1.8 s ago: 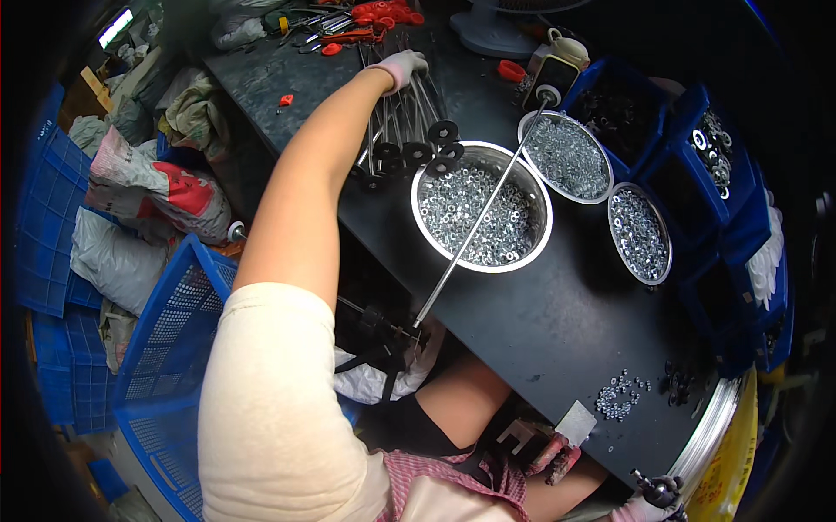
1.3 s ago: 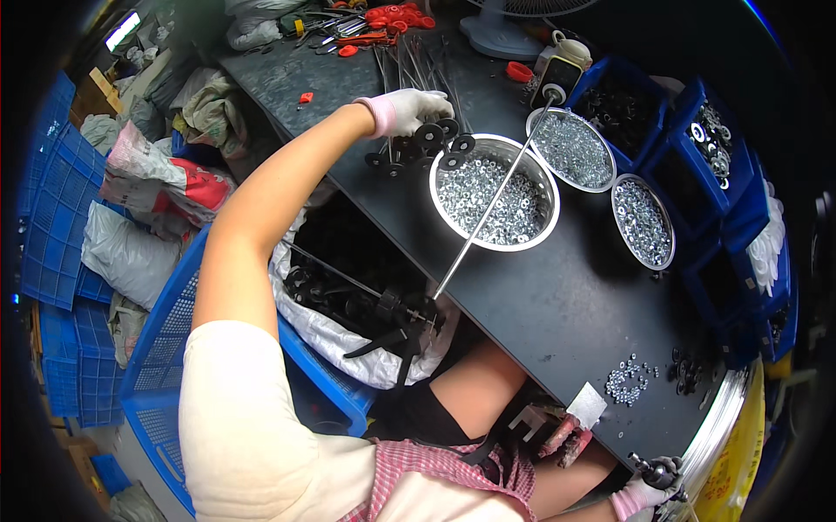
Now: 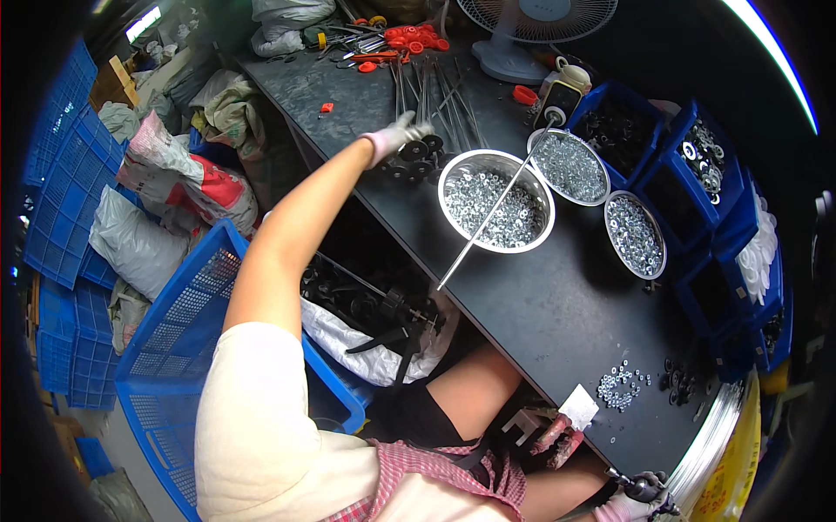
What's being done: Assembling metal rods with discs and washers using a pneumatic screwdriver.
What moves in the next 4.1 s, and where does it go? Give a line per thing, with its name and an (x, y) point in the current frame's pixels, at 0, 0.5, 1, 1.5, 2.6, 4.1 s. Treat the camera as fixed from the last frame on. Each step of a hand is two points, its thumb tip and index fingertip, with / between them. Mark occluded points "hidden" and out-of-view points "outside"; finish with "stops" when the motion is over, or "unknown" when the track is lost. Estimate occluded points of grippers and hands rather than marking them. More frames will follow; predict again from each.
black pneumatic screwdriver: (643, 489) (633, 496) (630, 490) (628, 486) (630, 469) (664, 441)
long rod with silver disc: (496, 204) (496, 204) (496, 204) (504, 197) (363, 305) hidden
left hand: (424, 124)/(415, 115) (457, 199)/(443, 176) (463, 217)/(459, 179) (487, 228)/(494, 239) (444, 333)/(449, 338) (668, 447)/(679, 448)
right hand: (666, 494)/(669, 478) (660, 497)/(661, 485) (656, 488)/(656, 475) (652, 482)/(652, 473) (659, 461)/(658, 448) (643, 440)/(644, 442)

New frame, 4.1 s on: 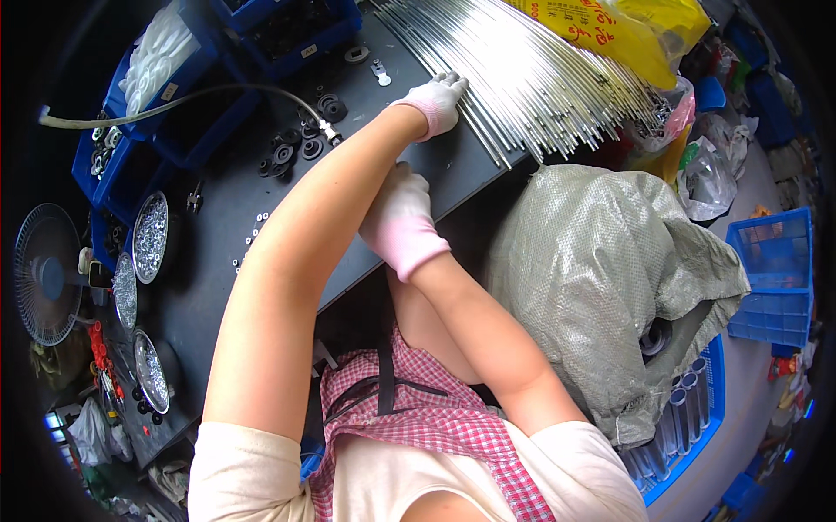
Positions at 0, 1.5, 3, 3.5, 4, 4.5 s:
black pneumatic screwdriver: (355, 170) (361, 186) stops
bunch of three steel rods: (468, 104) (463, 113) outside (174, 412) (296, 462) (324, 421)
right hand: (365, 193)/(375, 185) (488, 174)/(511, 165) (501, 286)/(498, 248) (294, 437)/(305, 427) (351, 480)/(367, 468) (396, 364)/(385, 311)

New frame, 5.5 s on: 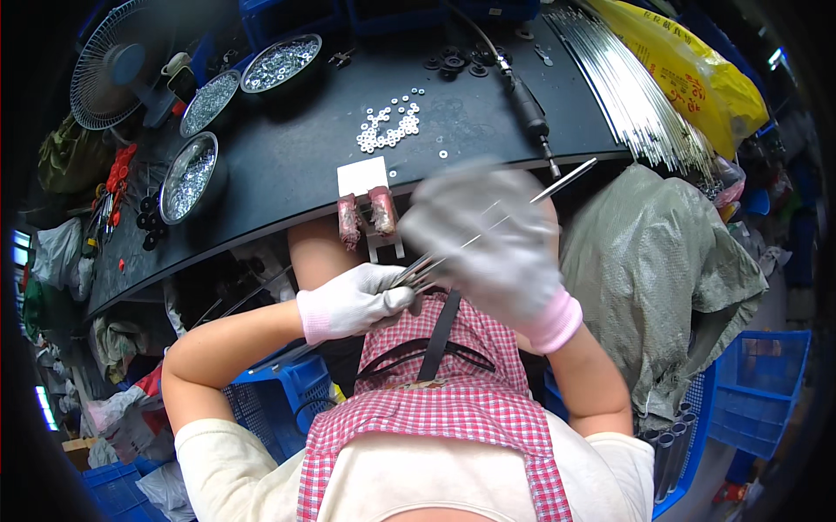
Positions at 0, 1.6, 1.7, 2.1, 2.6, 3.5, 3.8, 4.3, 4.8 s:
bunch of three steel rods: (425, 268) (184, 216) (214, 227) (314, 209) (338, 192) (304, 196) (308, 189) (427, 170) (411, 180)
black plastic disc: hidden hidden hidden (405, 26) (366, 35) (379, 36) (359, 46) (522, 80) (498, 79)
black plastic disc: hidden hidden hidden hidden hidden hidden (413, 4) outside outside
left hand: (422, 291)/(421, 308) (181, 222)/(211, 206) (212, 248)/(250, 229) (335, 251)/(368, 258) (354, 258)/(393, 268) (329, 263)/(339, 241) (323, 247)/(352, 240) (389, 275)/(409, 262) (389, 278)/(395, 259)
right hand: (437, 260)/(432, 220) (346, 325)/(351, 326) (407, 105)/(408, 102) (423, 24)/(414, 24) (377, 46)/(368, 20) (443, 69)/(452, 52) outside outside outside

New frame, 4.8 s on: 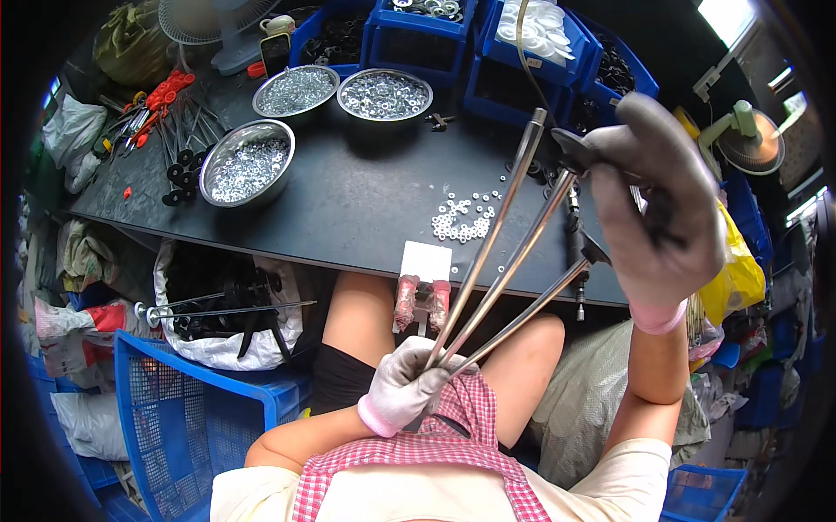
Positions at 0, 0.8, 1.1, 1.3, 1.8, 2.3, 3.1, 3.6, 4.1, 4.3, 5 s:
black pneumatic screwdriver: (576, 241) (576, 241) (576, 241) (576, 241) (576, 241) (576, 241) (587, 169) (559, 142) (552, 128) (570, 147) (576, 157)
bunch of three steel rods: (489, 298) (447, 283) (467, 281) (466, 280) (487, 294) (426, 317) (253, 248) (248, 251) (255, 258) (255, 261) (280, 264)
black plastic disc: (594, 249) (551, 225) (570, 228) (566, 226) (591, 252) (575, 218) (270, 152) (264, 171) (254, 182) (260, 187) (296, 186)
black plastic disc: (576, 150) (495, 162) (527, 161) (526, 159) (566, 185) (512, 101) (226, 124) (225, 143) (226, 156) (232, 160) (275, 158)
black plastic disc: hidden hidden hidden hidden (509, 90) (320, 78) (213, 99) (209, 117) (218, 133) (224, 136) (262, 135)
left hand: (441, 372)/(449, 357) (412, 351)/(420, 350) (424, 351)/(433, 351) (420, 356)/(431, 355) (423, 373)/(438, 369) (391, 383)/(406, 375) (260, 294)/(271, 296) (259, 293)/(271, 301) (260, 299)/(282, 315) (262, 302)/(279, 322) (280, 298)/(294, 320)
right hand: (610, 159)/(636, 95) (520, 173)/(520, 163) (520, 173)/(517, 156) (517, 163)/(519, 144) (528, 100)/(495, 80) (622, 154)/(620, 129) (591, 156)/(596, 133) (539, 134)/(549, 118) (532, 129)/(539, 113) (555, 136)/(561, 125) (558, 148)/(569, 134)

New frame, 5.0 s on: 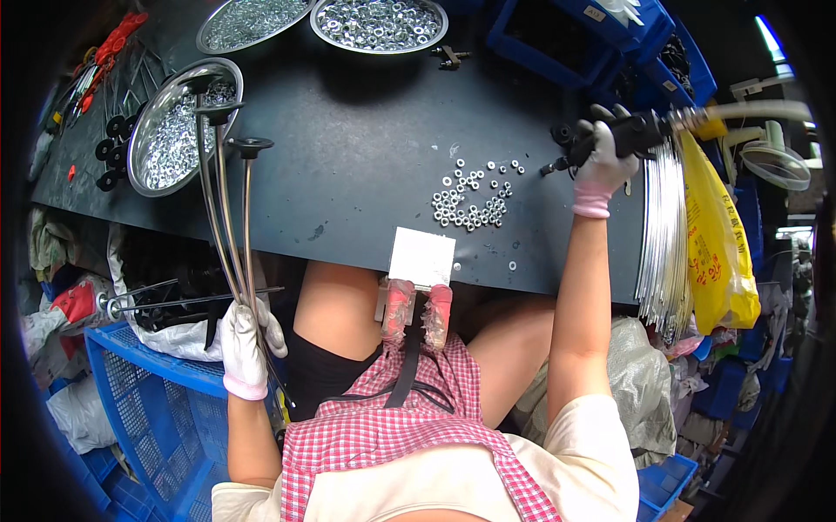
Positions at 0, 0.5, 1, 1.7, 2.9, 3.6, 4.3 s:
black pneumatic screwdriver: (619, 138) (605, 122) (635, 197) (592, 312) (652, 287) (603, 131) (613, 167)
bunch of three steel rods: (235, 254) (241, 246) (256, 246) (372, 272) (342, 147) (153, 289) (195, 271)
black plastic disc: (249, 145) (262, 144) (299, 124) outside (441, 61) (120, 122) (185, 117)
black plastic disc: (219, 111) (231, 109) (266, 71) hidden hidden hidden (126, 89)
black plastic disc: (201, 82) (213, 82) (245, 43) hidden hidden hidden (105, 78)
left hand: (239, 305)/(259, 320) (246, 300)/(263, 319) (278, 300)/(281, 307) (417, 356)/(420, 319) (331, 183)/(331, 184) (179, 327)/(200, 313) (220, 324)/(240, 322)
right hand: (602, 123)/(617, 109) (580, 120)/(590, 105) (660, 179)/(657, 154) (659, 310)/(663, 255) (652, 265)/(665, 235) (574, 119)/(594, 101) (582, 152)/(600, 133)

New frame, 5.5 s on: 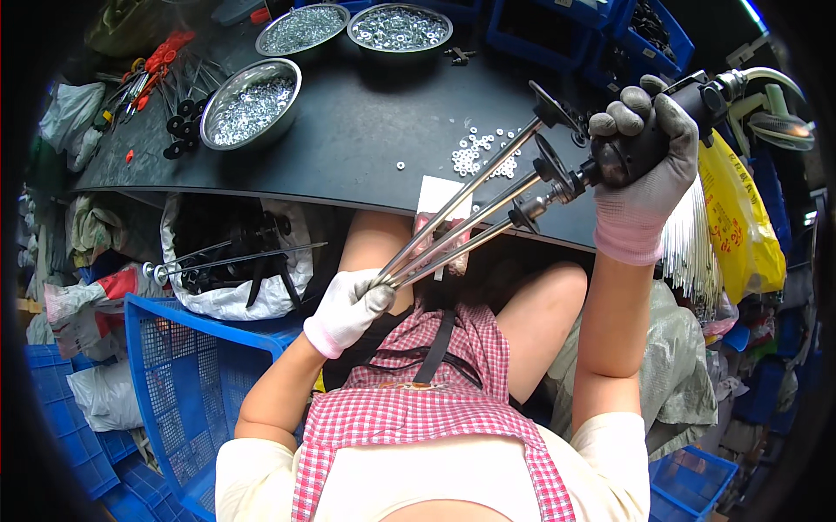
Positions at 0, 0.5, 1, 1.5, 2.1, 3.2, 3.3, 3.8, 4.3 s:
black pneumatic screwdriver: (647, 137) (652, 116) (583, 91) (573, 84) (581, 100) (691, 157) (701, 163) (703, 168) (719, 160)
bunch of three steel rods: (444, 241) (412, 225) (346, 211) (365, 215) (362, 212) (455, 271) (461, 272) (462, 271) (449, 265)
black plastic disc: (525, 217) (491, 189) (396, 157) (416, 164) (407, 159) (525, 257) (535, 261) (540, 253) (532, 242)
black plastic disc: (554, 164) (513, 125) (382, 100) (414, 110) (403, 105) (564, 219) (573, 220) (560, 227) (535, 217)
black plastic disc: (554, 107) (501, 67) (362, 63) (400, 77) (388, 71) (570, 154) (586, 164) (593, 149) (570, 130)
left hand: (394, 295)/(387, 308) (381, 271)/(376, 293) (333, 258)/(343, 284) (340, 258)/(349, 274) (341, 258)/(349, 276) (398, 313)/(392, 322) (404, 314)/(398, 323) (409, 303)/(401, 318) (404, 303)/(397, 316)
right hand: (675, 106)/(657, 90) (672, 88)/(654, 65) (557, 83)/(570, 70) (548, 80)/(553, 75) (556, 96)/(563, 85) (733, 125)/(703, 84) (746, 137)/(723, 102) (743, 142)/(717, 98) (760, 131)/(726, 79)

